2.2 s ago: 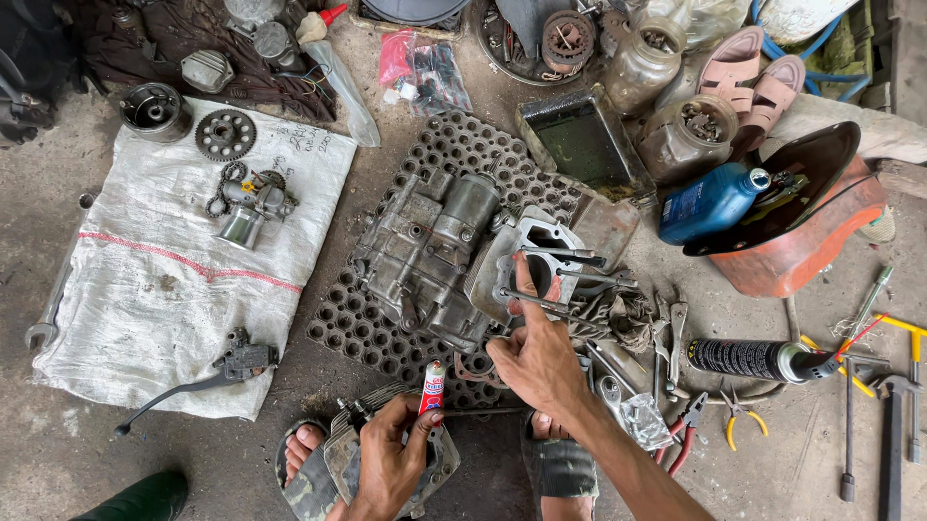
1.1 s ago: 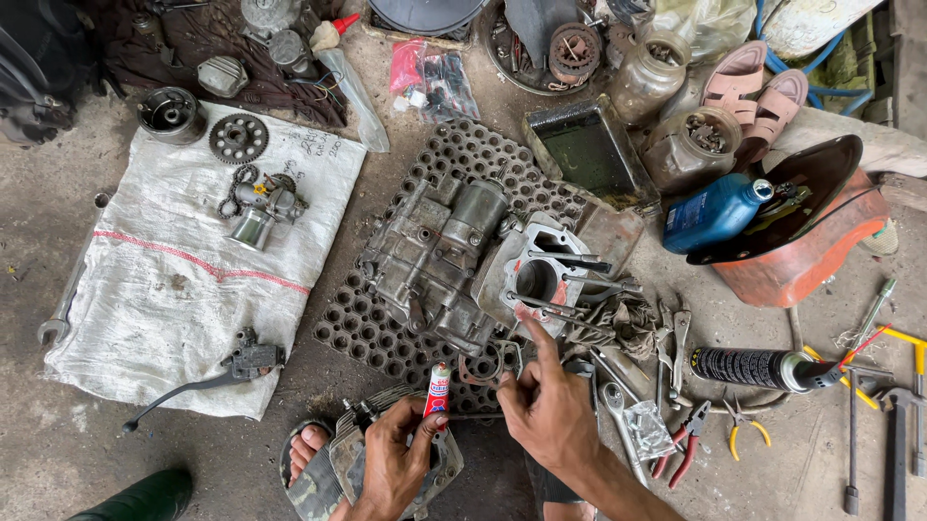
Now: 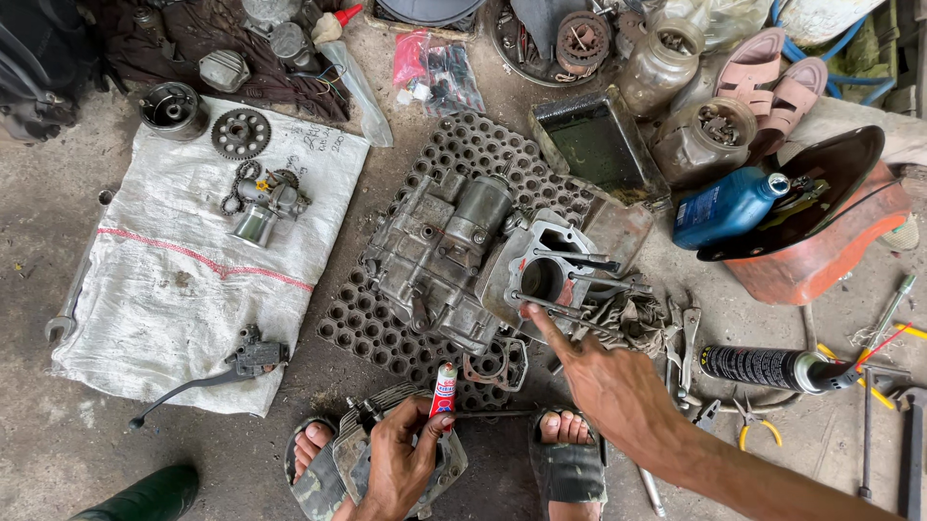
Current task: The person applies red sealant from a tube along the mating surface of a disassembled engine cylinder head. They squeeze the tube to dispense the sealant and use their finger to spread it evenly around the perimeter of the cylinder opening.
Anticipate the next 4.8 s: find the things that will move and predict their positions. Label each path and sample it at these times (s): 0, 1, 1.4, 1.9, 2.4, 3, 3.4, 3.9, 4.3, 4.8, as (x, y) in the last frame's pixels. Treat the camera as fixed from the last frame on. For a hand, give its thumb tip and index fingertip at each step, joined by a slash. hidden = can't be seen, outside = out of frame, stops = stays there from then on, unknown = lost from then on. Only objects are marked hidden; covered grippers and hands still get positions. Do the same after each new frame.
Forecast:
right hand: (580, 353)/(533, 308) (546, 353)/(542, 291) (517, 378)/(516, 307) (530, 381)/(539, 312) (523, 375)/(531, 304) (523, 380)/(538, 309) (529, 383)/(539, 314) (526, 384)/(535, 315) (542, 389)/(535, 341) (580, 337)/(542, 276)

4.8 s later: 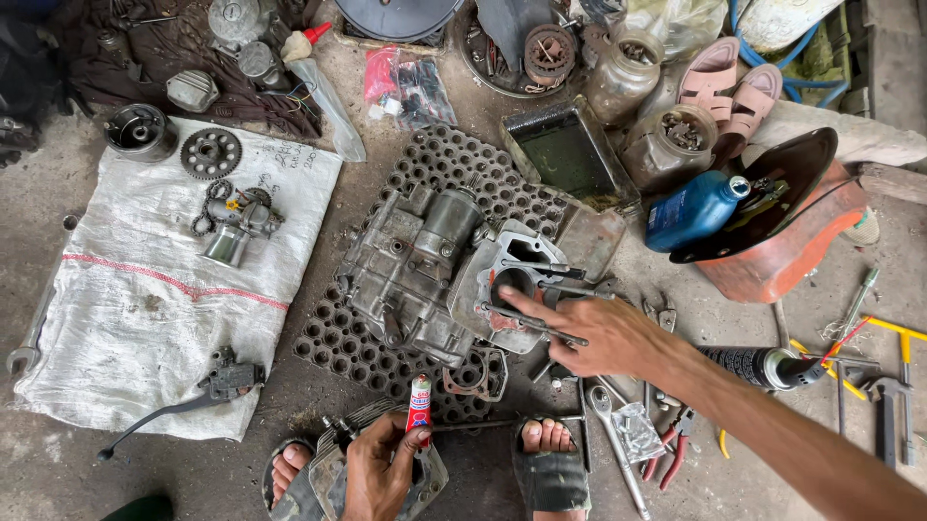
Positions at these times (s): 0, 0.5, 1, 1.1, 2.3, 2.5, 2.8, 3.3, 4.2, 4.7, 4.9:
red and white sealant tube: (419, 407) (419, 410) (419, 408) (420, 409) (421, 408) (420, 408) (420, 410) (418, 409) (421, 409) (430, 414) (432, 425)
right hand: (552, 345)/(511, 286) (565, 330)/(497, 297) (563, 324)/(496, 279) (566, 324)/(503, 278) (566, 326)/(496, 272) (578, 328)/(506, 273) (570, 327)/(539, 266) (572, 318)/(542, 265) (554, 339)/(541, 271) (565, 416)/(565, 407) (471, 455)/(474, 405)

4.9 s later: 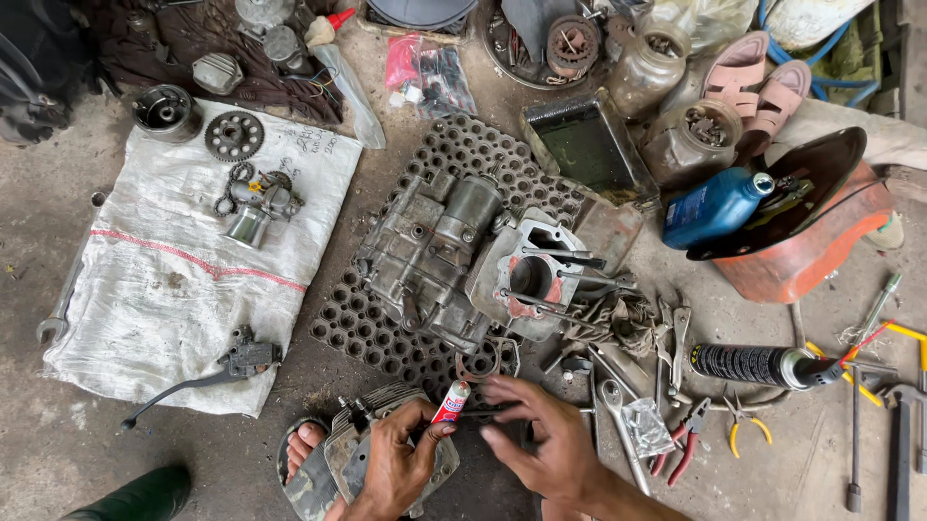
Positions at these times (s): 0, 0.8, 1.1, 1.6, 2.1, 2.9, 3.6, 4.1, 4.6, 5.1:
red and white sealant tube: (450, 407) (443, 396) (431, 389) stops
left hand: (453, 420)/(442, 430) (449, 420)/(440, 429) (437, 412)/(432, 417) (434, 406)/(431, 411) stops
right hand: (490, 436)/(495, 387) (463, 422)/(478, 391) (594, 352)/(606, 323) (547, 415)/(549, 377) (502, 353)/(518, 271) (493, 361)/(519, 284) (476, 321)/(508, 263) (479, 319)/(511, 264) (474, 336)/(503, 279) (471, 353)/(497, 295)

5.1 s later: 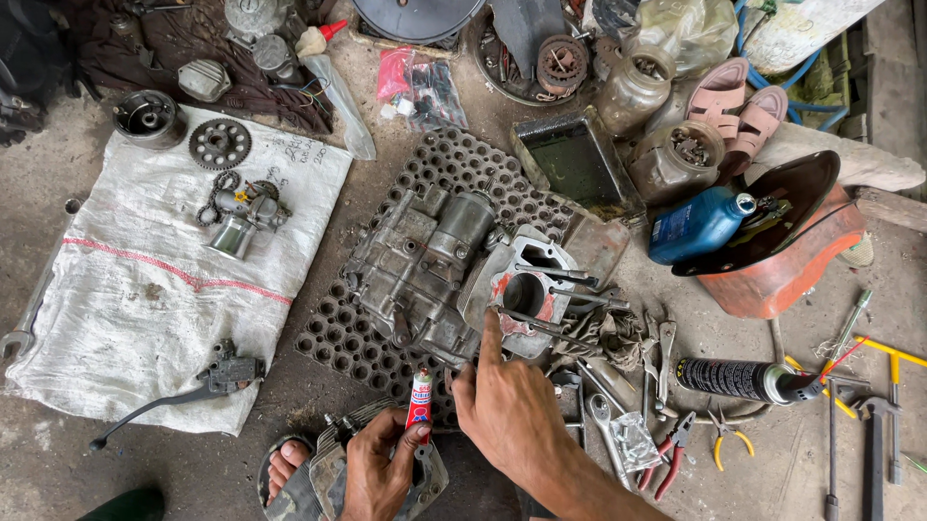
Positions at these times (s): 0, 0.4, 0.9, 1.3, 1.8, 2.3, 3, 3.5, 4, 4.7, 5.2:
right hand: (466, 373)/(491, 313) (461, 369)/(486, 314) (460, 370)/(493, 313) (474, 375)/(497, 315) (506, 383)/(523, 337) (499, 379)/(509, 320) (504, 376)/(517, 304) (520, 376)/(527, 316) (542, 374)/(518, 316) (537, 378)/(518, 320) (503, 384)/(530, 307)

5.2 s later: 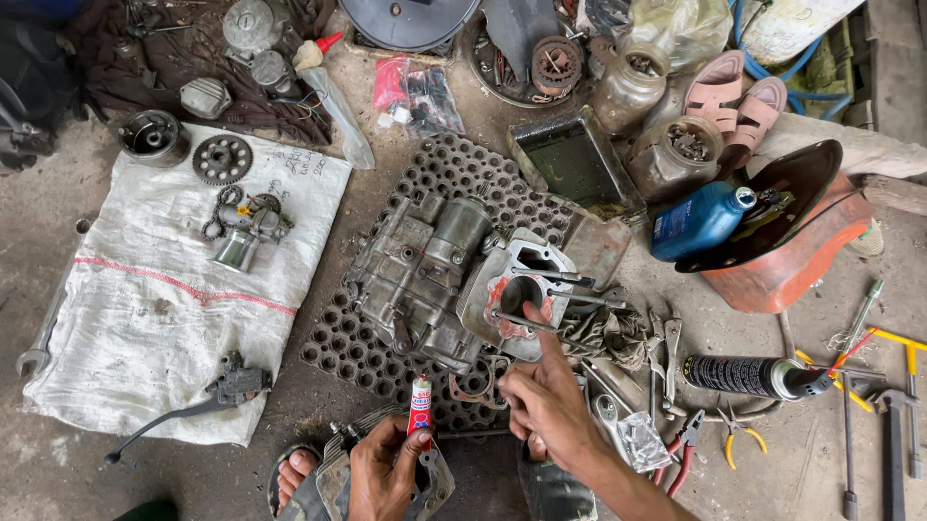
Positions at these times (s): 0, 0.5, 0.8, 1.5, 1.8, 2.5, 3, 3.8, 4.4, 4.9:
right hand: (504, 388)/(530, 310) (505, 368)/(500, 327) (512, 390)/(509, 340) (494, 383)/(495, 315) (500, 392)/(506, 320) (499, 391)/(503, 324) (492, 382)/(516, 323) (499, 396)/(524, 335) (546, 403)/(551, 344) (570, 376)/(559, 329)

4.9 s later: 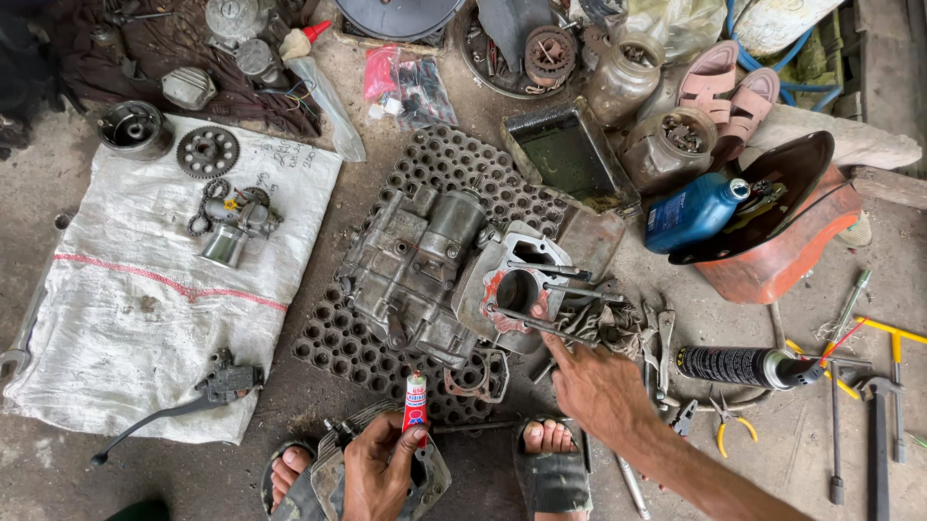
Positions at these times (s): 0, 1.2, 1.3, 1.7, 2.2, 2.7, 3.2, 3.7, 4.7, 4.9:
right hand: (564, 368)/(552, 322) (569, 353)/(553, 301) (570, 354)/(554, 295) (571, 353)/(550, 301) (552, 381)/(541, 348) (629, 359)/(570, 299) (592, 355)/(542, 306) (595, 348)/(547, 313) (583, 342)/(531, 304) (589, 343)/(532, 303)

